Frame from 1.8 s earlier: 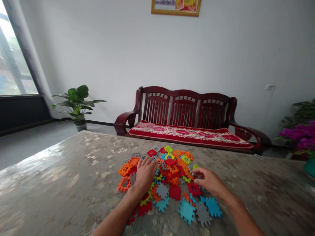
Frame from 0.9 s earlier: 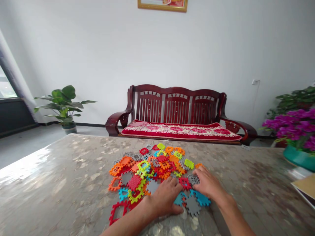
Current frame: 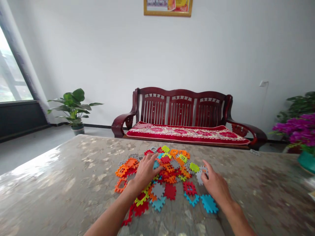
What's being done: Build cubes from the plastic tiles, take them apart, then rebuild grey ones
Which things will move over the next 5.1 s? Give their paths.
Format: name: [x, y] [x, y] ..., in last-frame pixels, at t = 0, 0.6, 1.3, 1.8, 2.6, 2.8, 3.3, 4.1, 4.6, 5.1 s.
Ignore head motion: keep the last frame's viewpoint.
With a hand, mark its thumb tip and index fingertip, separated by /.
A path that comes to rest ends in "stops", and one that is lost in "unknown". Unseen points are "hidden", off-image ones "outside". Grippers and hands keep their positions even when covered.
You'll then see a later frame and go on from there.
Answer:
grey solid tile: [202, 175] [169, 161] hidden hidden hidden hidden hidden hidden hidden hidden
red solid tile: hidden [211, 182] [210, 179] [209, 168] [195, 166] [196, 165] [166, 158] stops
left hand: [160, 166]/[159, 155] [123, 165]/[124, 163] [123, 163]/[125, 161] [124, 163]/[125, 161] [124, 164]/[126, 162] [124, 164]/[126, 162] [124, 164]/[127, 162] [124, 164]/[127, 160] [125, 164]/[127, 160] [127, 164]/[129, 160]
right hand: [204, 173]/[203, 162] [177, 154]/[176, 149] [212, 185]/[209, 174] [209, 171]/[211, 168] [200, 173]/[193, 164] [198, 171]/[193, 163] [173, 160]/[174, 147] [185, 182]/[187, 164] [190, 173]/[189, 165] [190, 172]/[190, 167]

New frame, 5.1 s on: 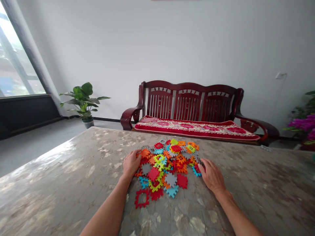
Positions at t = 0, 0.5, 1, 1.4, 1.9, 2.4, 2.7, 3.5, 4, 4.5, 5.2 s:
pile of colourful plastic tiles: [166, 165] [166, 165] [166, 165] [166, 165] [168, 165] [170, 163] [170, 163] [170, 161] stops
orange solid tile: hidden [144, 155] [144, 155] [144, 156] [143, 152] [161, 166] [160, 167] [154, 170] [154, 172] [160, 166] hidden
grey solid tile: [171, 180] [171, 180] [171, 180] [171, 180] [170, 181] [167, 173] [168, 171] [161, 169] hidden hidden hidden
red solid tile: [182, 181] [182, 181] [182, 181] [182, 181] [179, 182] [173, 176] [172, 183] [163, 183] [161, 181] [170, 173] hidden
left hand: [139, 154]/[140, 151] [146, 155]/[144, 151] [147, 157]/[145, 150] [145, 156]/[145, 150] [142, 150]/[141, 148] [157, 163]/[160, 158] [145, 164]/[145, 158] [151, 170]/[148, 164] [153, 168]/[150, 164] [158, 162]/[153, 158] [157, 146]/[155, 141]
right hand: [201, 164]/[199, 160] [202, 166]/[200, 160] [200, 170]/[198, 164] [180, 187]/[180, 174] [178, 188]/[176, 173] [176, 182]/[174, 167] [175, 193]/[172, 168] [163, 192]/[160, 166] [161, 187]/[158, 166] [166, 170]/[166, 161] [162, 148]/[165, 138]

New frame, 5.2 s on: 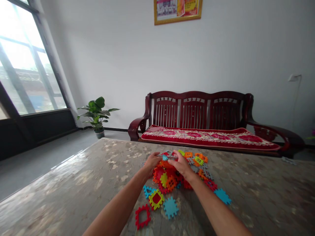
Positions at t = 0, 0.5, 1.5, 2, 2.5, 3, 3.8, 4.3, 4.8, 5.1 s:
red square frame tile: [143, 216] [143, 216] [149, 199] [154, 191] [156, 183] [158, 176] [160, 174] [156, 162] [171, 157] [171, 156]
lime green frame tile: [157, 199] [157, 199] [152, 199] [156, 193] [157, 187] [161, 176] [165, 173] hidden hidden hidden
left hand: [163, 158]/[161, 153] [147, 209]/[154, 184] [153, 216]/[155, 177] [155, 203]/[159, 180] [158, 198]/[159, 173] [166, 184]/[159, 172] [168, 179]/[163, 174] [162, 169]/[161, 162] [168, 161]/[173, 155] [169, 162]/[169, 154]
right hand: [168, 160]/[171, 149] [171, 202]/[170, 180] [171, 208]/[169, 175] [171, 198]/[166, 175] [170, 200]/[164, 175] [169, 198]/[163, 176] [165, 192]/[163, 175] [175, 183]/[171, 176] [178, 183]/[173, 179] [178, 183]/[173, 179]

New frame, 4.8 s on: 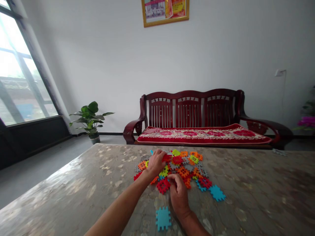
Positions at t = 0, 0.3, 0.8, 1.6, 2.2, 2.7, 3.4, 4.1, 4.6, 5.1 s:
light blue solid tile: [163, 218] [163, 218] [163, 218] [164, 220] [175, 161] stops
left hand: [163, 162]/[167, 155] [164, 163]/[164, 155] [139, 163]/[137, 157] [138, 173]/[137, 166] [141, 173]/[140, 166] [144, 171]/[143, 164] [141, 170]/[139, 165] [141, 172]/[140, 167] [142, 174]/[141, 169] [143, 177]/[142, 170]
right hand: [173, 184]/[168, 180] [173, 184]/[168, 179] [163, 194]/[159, 191] [166, 230]/[157, 213] [178, 159]/[177, 148] [210, 168]/[209, 164] [216, 165]/[212, 164] [212, 164]/[207, 165] [219, 165]/[213, 166] [219, 166]/[214, 166]

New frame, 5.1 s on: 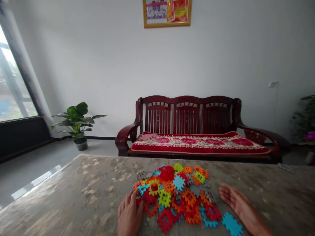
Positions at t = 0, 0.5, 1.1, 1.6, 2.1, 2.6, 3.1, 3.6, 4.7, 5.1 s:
bright blue solid tile: [232, 225] [232, 225] [232, 225] [232, 225] [232, 225] [230, 221] [231, 210] [198, 194] stops
orange window tile: hidden hidden hidden hidden hidden hidden hidden hidden [203, 174] [214, 180]
right hand: [230, 189]/[224, 186] [228, 188]/[223, 186] [225, 188]/[220, 186] [226, 188]/[221, 187] [228, 188]/[224, 186] [233, 228]/[226, 201] [233, 214]/[230, 192] [211, 191]/[209, 179] [208, 181]/[203, 175] [218, 188]/[215, 183]

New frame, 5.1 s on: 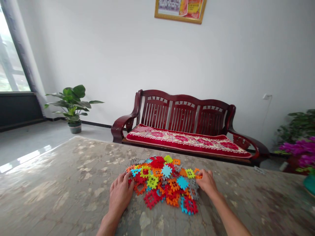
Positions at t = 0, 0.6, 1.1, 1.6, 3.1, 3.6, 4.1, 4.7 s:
bright blue solid tile: [183, 183] [183, 183] [183, 183] [182, 182] [173, 182] stops
orange window tile: [198, 174] [174, 170] [155, 174] [150, 195] stops
grey window tile: hidden hidden hidden hidden [206, 193] [205, 198] [196, 186] [202, 190]
right hand: [200, 180]/[198, 176] [176, 170]/[174, 167] [158, 184]/[155, 169] [184, 188]/[181, 176] [205, 197]/[208, 186] [205, 202]/[204, 190] [198, 190]/[193, 185] [201, 188]/[200, 192]

